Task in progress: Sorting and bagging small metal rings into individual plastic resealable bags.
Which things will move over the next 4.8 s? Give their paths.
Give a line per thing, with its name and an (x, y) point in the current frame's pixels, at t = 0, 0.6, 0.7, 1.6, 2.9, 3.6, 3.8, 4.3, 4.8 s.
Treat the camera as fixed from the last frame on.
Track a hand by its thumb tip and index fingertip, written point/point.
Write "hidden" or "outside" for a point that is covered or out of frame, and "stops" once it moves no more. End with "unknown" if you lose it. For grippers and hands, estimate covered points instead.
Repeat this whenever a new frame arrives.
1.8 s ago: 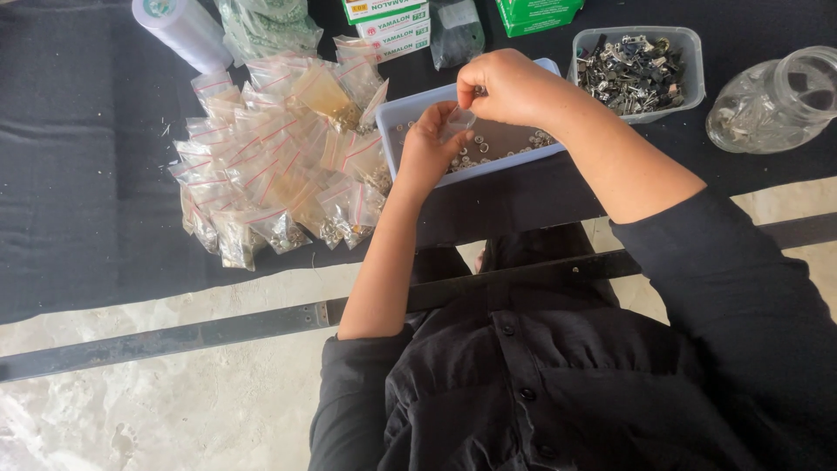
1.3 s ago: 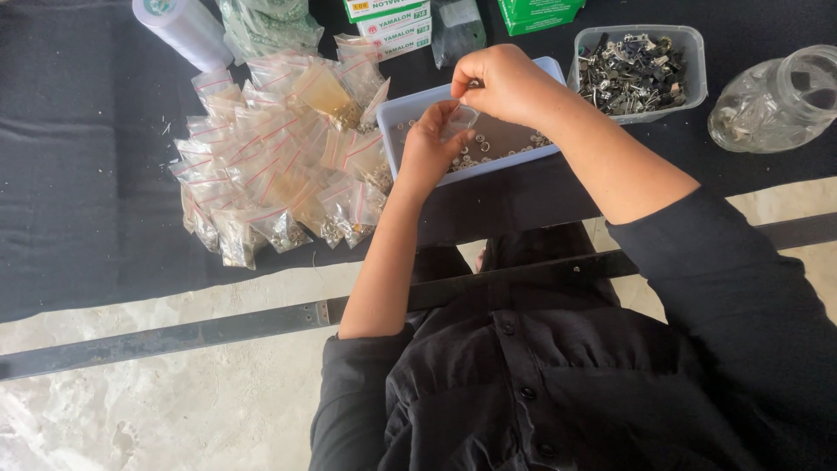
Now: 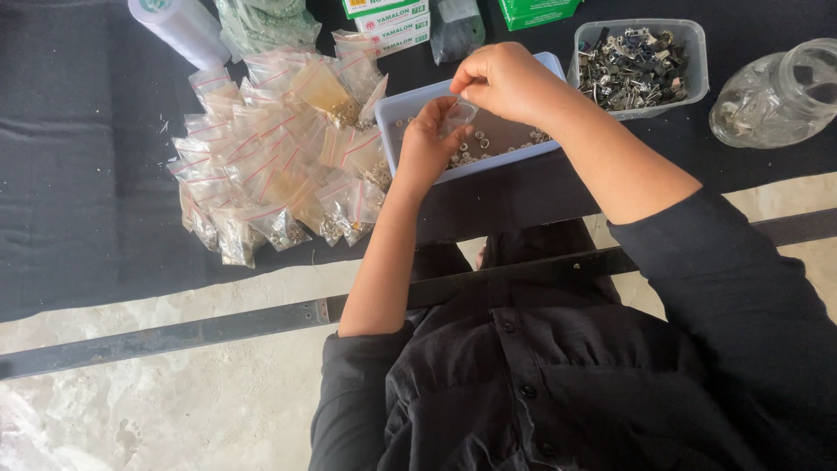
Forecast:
small clear zip bag of metal rings: (458, 118) (465, 116) (471, 121) (496, 148) (395, 201) (421, 203) (393, 197) stops
small clear zip bag of metal rings: hidden hidden hidden hidden hidden hidden hidden (308, 214) (387, 210)
left hand: (470, 129)/(456, 103) (443, 100)/(443, 62) (437, 94)/(443, 61) (492, 214)/(480, 162) (397, 264)/(395, 237) (315, 234)/(287, 218) (313, 230)/(288, 214) (306, 222)/(303, 221) (385, 219)/(371, 222)
right hand: (471, 88)/(456, 96) (466, 103)/(459, 80) (467, 100)/(469, 93) (514, 130)/(512, 131) (435, 222)/(421, 215) (436, 225)/(420, 213) (421, 229)/(399, 211) (421, 234)/(398, 201) (450, 205)/(435, 191)

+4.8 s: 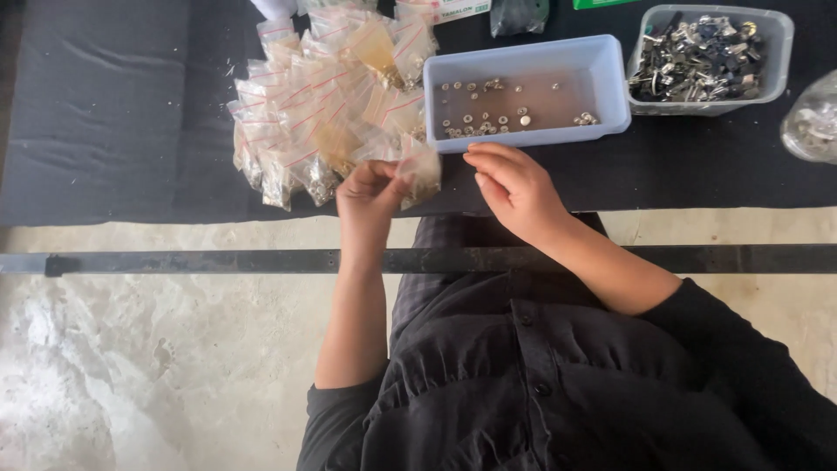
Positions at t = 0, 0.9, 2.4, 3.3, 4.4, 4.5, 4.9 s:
small clear zip bag of metal rings: (417, 170) (515, 239) stops
left hand: (415, 178)/(401, 179) (515, 219)/(533, 205) (503, 248)/(523, 233) stops
right hand: (478, 172)/(465, 156) (533, 227)/(528, 224) (546, 106)/(564, 117) (537, 115)/(575, 130) (484, 128)/(502, 140) (476, 140)/(495, 139) (501, 138)/(495, 138)

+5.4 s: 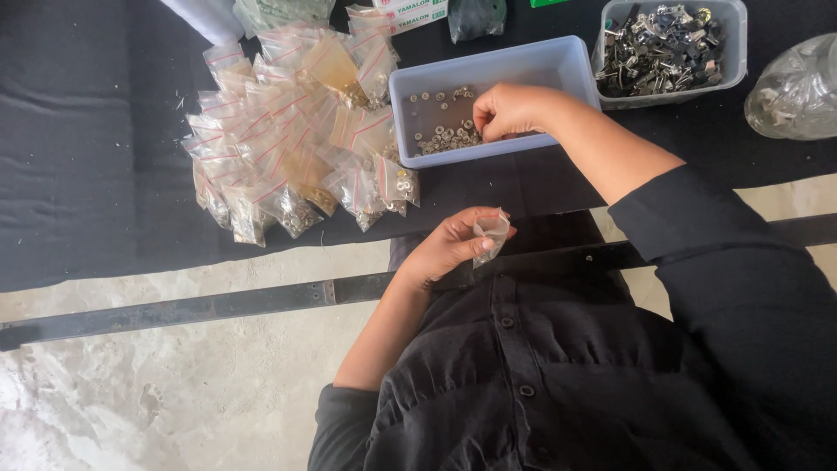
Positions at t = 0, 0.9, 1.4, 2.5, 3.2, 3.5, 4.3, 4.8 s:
small clear zip bag of metal rings: (489, 238) (462, 90) (469, 97) (471, 95) (473, 94) (472, 95) (471, 96) (466, 99)
pinch of small metal rings: hidden (503, 90) (500, 68) (487, 65) (491, 64) (489, 65) hidden hidden
left hand: (491, 244)/(502, 216) (474, 98)/(466, 78) (477, 107)/(476, 89) (479, 107)/(476, 96) stops
right hand: (489, 141)/(483, 135) (502, 70)/(493, 71) (498, 66)/(492, 59) (492, 83)/(472, 88) (494, 75)/(467, 84) (492, 78)/(466, 87) (479, 73)/(458, 90) (484, 76)/(442, 96)

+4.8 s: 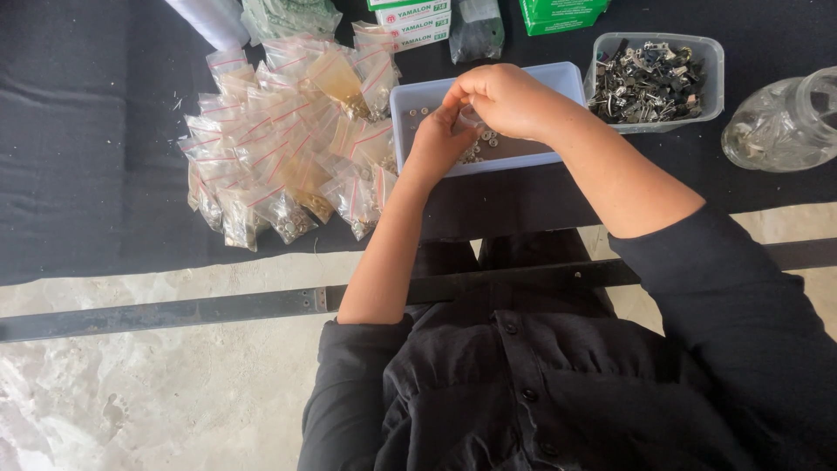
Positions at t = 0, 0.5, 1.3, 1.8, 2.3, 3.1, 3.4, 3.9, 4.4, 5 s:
small clear zip bag of metal rings: (468, 119) (471, 122) (495, 133) (491, 161) (466, 221) (312, 201) stops
small clear zip bag of metal rings: (241, 220) (241, 220) (241, 220) (241, 220) (241, 220) (241, 220) (241, 220) (241, 220) (241, 208) (405, 175)
left hand: (478, 129)/(479, 118) (482, 122)/(484, 112) (503, 171)/(515, 149) (508, 183)/(516, 168) (469, 233)/(470, 228) (316, 219)/(298, 200) (319, 214)/(265, 194) (264, 222)/(239, 207) (246, 222)/(240, 220) (392, 184)/(390, 183)
right hand: (487, 99)/(446, 115) (524, 105)/(476, 109) (516, 107)/(511, 66) (503, 152)/(509, 155) (478, 217)/(483, 211) (506, 205)/(504, 200) (503, 207)/(500, 203) (509, 211)/(507, 206) (511, 221)/(507, 217) (491, 202)/(480, 181)

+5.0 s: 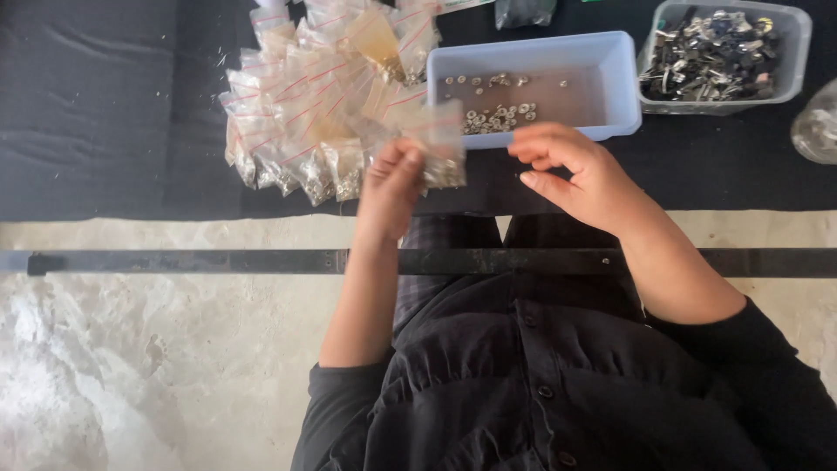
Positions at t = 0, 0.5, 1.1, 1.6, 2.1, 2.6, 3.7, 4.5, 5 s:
small clear zip bag of metal rings: (432, 136) (529, 227) hidden hidden hidden hidden (541, 152) (526, 173) (533, 185)
left hand: (420, 150)/(418, 149) (513, 190)/(527, 182) (507, 227)/(521, 225) (491, 236)/(502, 227) (497, 244)/(505, 233) (484, 238)/(495, 231) (523, 154)/(524, 153) (525, 170)/(525, 170) (531, 179)/(530, 181)
right hand: (520, 175)/(510, 152) (533, 154)/(527, 150) (574, 240)/(559, 240) (557, 242)/(535, 222) (532, 249)/(523, 242) (542, 244)/(541, 251) (560, 151)/(558, 128) (542, 175)/(542, 166) (544, 176)/(539, 168)

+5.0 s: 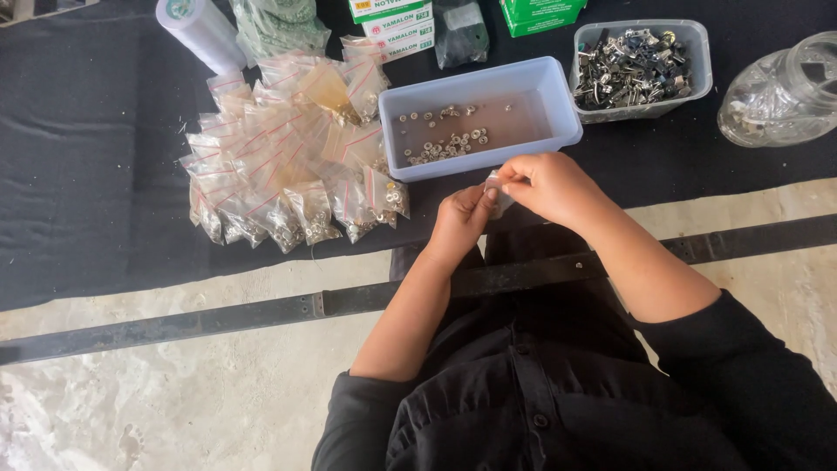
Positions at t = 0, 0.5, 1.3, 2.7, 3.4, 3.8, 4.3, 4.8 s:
small clear zip bag of metal rings: (497, 195) (502, 214) (499, 234) (494, 241) (496, 240) (466, 176) (462, 119) (470, 123)
left hand: (496, 194)/(497, 197) (505, 199)/(516, 188) (516, 235)/(528, 205) (499, 253)/(521, 228) (493, 245)/(518, 230) (465, 171)/(481, 155) (467, 108)/(463, 95) (478, 131)/(478, 112)
right hand: (507, 188)/(502, 182) (516, 209)/(504, 203) (499, 218)/(501, 227) (471, 153)/(469, 150) (480, 158)/(485, 150) (500, 153)/(495, 150) (506, 143)/(498, 146) (507, 106)/(507, 97)

